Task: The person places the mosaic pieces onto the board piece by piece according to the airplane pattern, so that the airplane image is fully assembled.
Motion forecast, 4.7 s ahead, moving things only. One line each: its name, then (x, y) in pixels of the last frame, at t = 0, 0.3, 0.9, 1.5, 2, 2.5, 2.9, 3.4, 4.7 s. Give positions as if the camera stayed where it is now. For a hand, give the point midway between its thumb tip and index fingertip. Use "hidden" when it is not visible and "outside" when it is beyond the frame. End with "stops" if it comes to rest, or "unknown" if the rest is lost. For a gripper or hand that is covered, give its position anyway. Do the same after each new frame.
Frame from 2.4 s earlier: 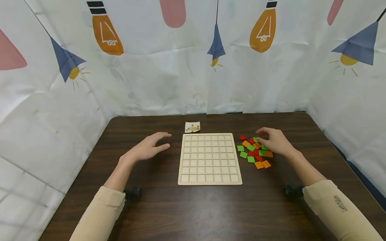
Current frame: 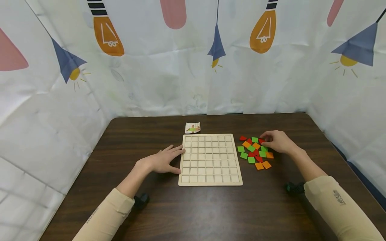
red quarter-circle tile: (262, 141) (262, 141) (258, 139) (244, 141) (236, 144) (230, 147) stops
right hand: (257, 143) (257, 143) (253, 141) (239, 144) (230, 148) (225, 151) (225, 151) (224, 151) (245, 146)

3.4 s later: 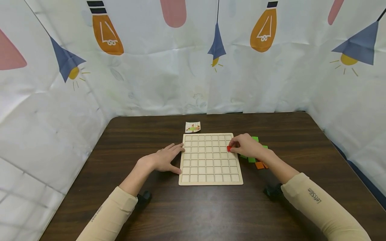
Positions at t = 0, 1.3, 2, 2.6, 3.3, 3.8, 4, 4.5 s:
right hand: (224, 151) (245, 145) (242, 146) (240, 144) (241, 146) (241, 144) (241, 143) (237, 144)

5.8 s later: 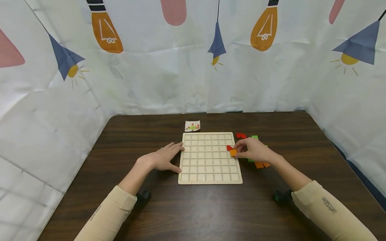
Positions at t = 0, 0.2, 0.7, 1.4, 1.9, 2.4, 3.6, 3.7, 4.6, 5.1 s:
right hand: (230, 155) (229, 155) (227, 157) (236, 146) (238, 138) (236, 136) (233, 138) (233, 138) (233, 135) (229, 143)

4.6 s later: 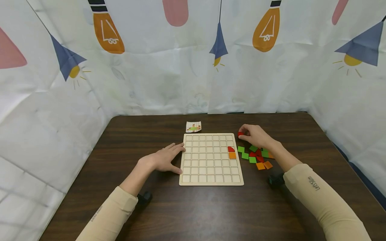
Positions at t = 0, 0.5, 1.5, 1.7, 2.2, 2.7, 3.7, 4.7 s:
red quarter-circle tile: (241, 134) (237, 141) (233, 160) stops
right hand: (235, 136) (230, 144) (226, 164) (226, 165) (227, 165) (228, 164) (253, 148) (255, 145)

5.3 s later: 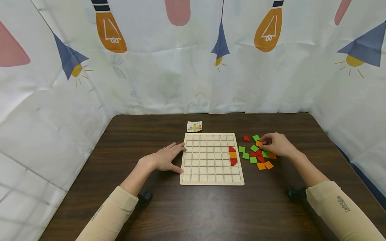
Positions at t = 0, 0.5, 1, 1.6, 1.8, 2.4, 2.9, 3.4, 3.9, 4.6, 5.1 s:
orange square tile: (259, 144) (259, 141) (249, 143) (241, 146) (239, 148) (231, 152) (227, 154) stops
right hand: (256, 146) (255, 143) (246, 145) (238, 148) (235, 150) (227, 154) (222, 156) (221, 157) (223, 157) (240, 153) (249, 158)

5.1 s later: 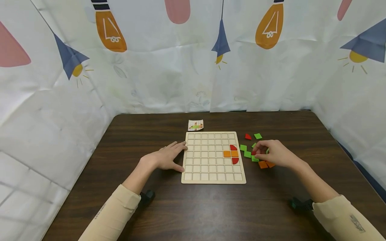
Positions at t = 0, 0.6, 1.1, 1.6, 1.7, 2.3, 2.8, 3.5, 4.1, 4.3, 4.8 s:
orange square tile: (263, 165) (263, 165) (261, 164) (259, 165) (259, 165) (256, 161) (251, 158) (240, 158) (232, 159) (230, 160) (228, 160)
right hand: (251, 157) (257, 163) (256, 168) (255, 168) (255, 168) (252, 163) (247, 161) (235, 161) (227, 161) (225, 162) (223, 163)

